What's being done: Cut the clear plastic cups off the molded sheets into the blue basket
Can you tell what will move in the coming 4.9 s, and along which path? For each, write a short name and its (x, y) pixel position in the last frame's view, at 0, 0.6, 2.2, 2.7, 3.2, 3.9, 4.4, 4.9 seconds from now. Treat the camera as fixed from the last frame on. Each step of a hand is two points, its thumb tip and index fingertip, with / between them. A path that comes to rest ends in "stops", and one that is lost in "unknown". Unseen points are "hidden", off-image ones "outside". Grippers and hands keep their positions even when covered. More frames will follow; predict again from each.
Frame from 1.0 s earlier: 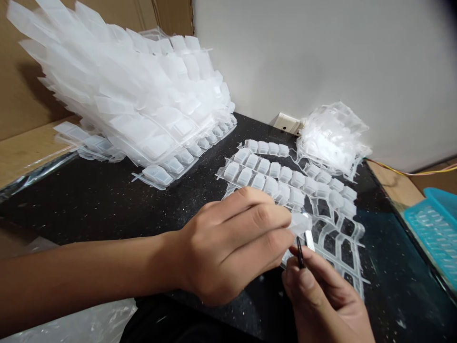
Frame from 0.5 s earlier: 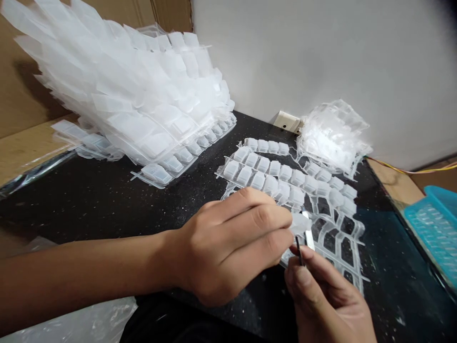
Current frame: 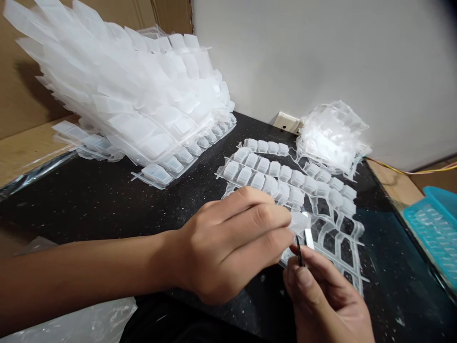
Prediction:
black thread snips: (300, 253) (300, 256) hidden hidden (330, 271) (326, 270) (324, 270) (325, 267)
clear plastic cup: (299, 223) (300, 225) (299, 242) (300, 245) (301, 246) (297, 248) (297, 247) (298, 244)
left hand: (282, 243)/(290, 242) (282, 254)/(289, 252) (289, 244)/(301, 251) (288, 249)/(297, 255) (287, 249)/(295, 255) (285, 252)/(293, 258) (284, 251)/(296, 260) (287, 244)/(296, 252)

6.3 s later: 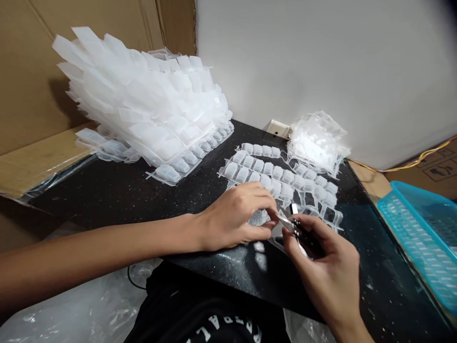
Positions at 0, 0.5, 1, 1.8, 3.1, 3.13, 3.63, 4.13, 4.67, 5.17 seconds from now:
black thread snips: (303, 234) (299, 231) (295, 225) (296, 218) (297, 211) (297, 211) (297, 214) (303, 225) (310, 229) (351, 226)
clear plastic cup: (283, 221) (279, 222) (279, 224) (284, 219) (284, 232) (284, 232) (283, 232) (285, 226) (285, 229) hidden
left hand: (274, 226)/(276, 224) (272, 221)/(274, 222) (278, 221)/(275, 222) (278, 221)/(277, 220) (282, 219)/(281, 219) (283, 218)/(280, 220) (277, 224)/(276, 222) (280, 213)/(272, 215) (282, 210)/(284, 221) (283, 207)/(279, 214)
right hand: (287, 232)/(286, 225) (282, 227)/(284, 224) (282, 226)/(282, 227) (281, 221)/(287, 228) (287, 229)/(285, 227) (287, 229)/(285, 226) (283, 231)/(285, 229) (277, 233)/(288, 228) (277, 237)/(295, 232) unknown

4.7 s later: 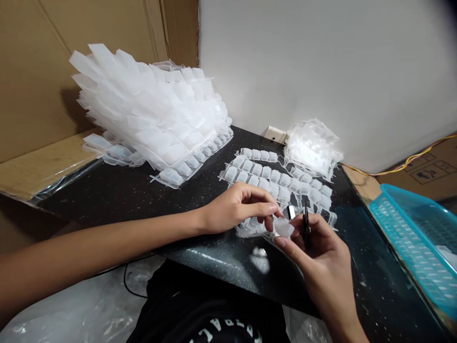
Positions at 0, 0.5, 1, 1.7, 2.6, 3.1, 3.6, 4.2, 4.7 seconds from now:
black thread snips: (306, 227) (343, 225) (366, 224) (347, 218) (375, 211) stops
white craft knife: (291, 212) (291, 212) (291, 212) (291, 212) (344, 244) (344, 228) (344, 211) (343, 193) (340, 197)
partly cut molded plastic sheet: (283, 193) (283, 193) (283, 193) (298, 214) (288, 203) (281, 208) (279, 209) (289, 219) (287, 220)
left hand: (280, 210)/(283, 220) (281, 207)/(277, 214) (253, 203)/(257, 195) (267, 176)/(264, 177) (283, 233)/(287, 216) (274, 251)/(272, 250) (312, 282)/(295, 276) (281, 211)/(279, 210) (274, 215)/(278, 216)

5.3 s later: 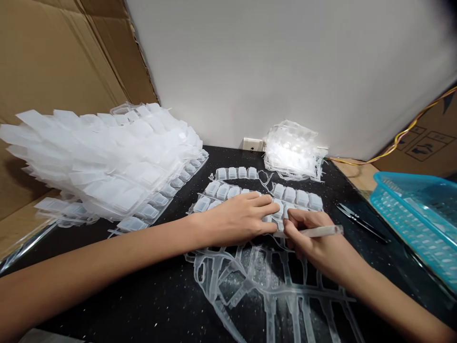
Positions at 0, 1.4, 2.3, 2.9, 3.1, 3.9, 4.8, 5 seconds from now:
white craft knife: (316, 232) (383, 235) (381, 240) (405, 233) (396, 233) (374, 237) (410, 232) outside
pair of clear plastic cups: hidden hidden (325, 211) (324, 214) (324, 216) (315, 178) (332, 134) (352, 188)
left hand: (264, 222)/(270, 227) (314, 223)/(319, 227) (310, 227)/(316, 226) (325, 207)/(326, 209) (326, 220)/(333, 216) (331, 166)/(318, 168) (331, 116)/(340, 120) (360, 175)/(353, 172)
right hand: (281, 223)/(300, 239) (340, 224)/(359, 242) (336, 224)/(354, 243) (363, 213)/(383, 237) (354, 216)/(374, 237) (341, 227)/(360, 241) (363, 208)/(370, 231) (395, 206)/(366, 209)

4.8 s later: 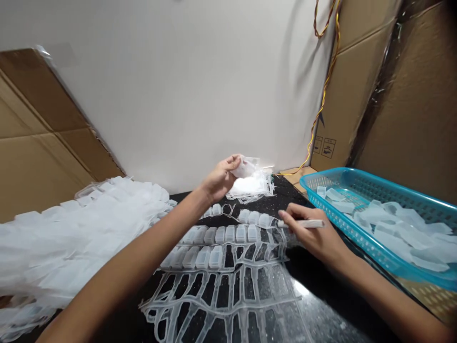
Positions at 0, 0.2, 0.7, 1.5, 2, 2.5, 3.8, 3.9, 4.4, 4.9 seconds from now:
white craft knife: (302, 224) (313, 221) (302, 230) (311, 220) (309, 219) (298, 222) (292, 225) (293, 224) (281, 221) (277, 218)
pair of clear plastic cups: (244, 169) (261, 204) (265, 216) (272, 211) (273, 215) (357, 170) hidden hidden hidden hidden
left hand: (239, 157)/(243, 159) (261, 194)/(259, 192) (263, 204)/(266, 208) (262, 212)/(270, 202) (277, 226)/(275, 202) (359, 175)/(351, 149) (235, 173)/(242, 177) (242, 177)/(244, 179) (252, 223)/(259, 223) (221, 182)/(225, 178)
right hand: (280, 215)/(293, 231) (285, 209)/(282, 215) (277, 225)/(275, 214) (284, 210)/(288, 204) (285, 213)/(283, 206) (284, 215)/(281, 220) (271, 229)/(284, 234) (270, 223)/(282, 229) (261, 223)/(271, 226) (259, 221)/(269, 223)

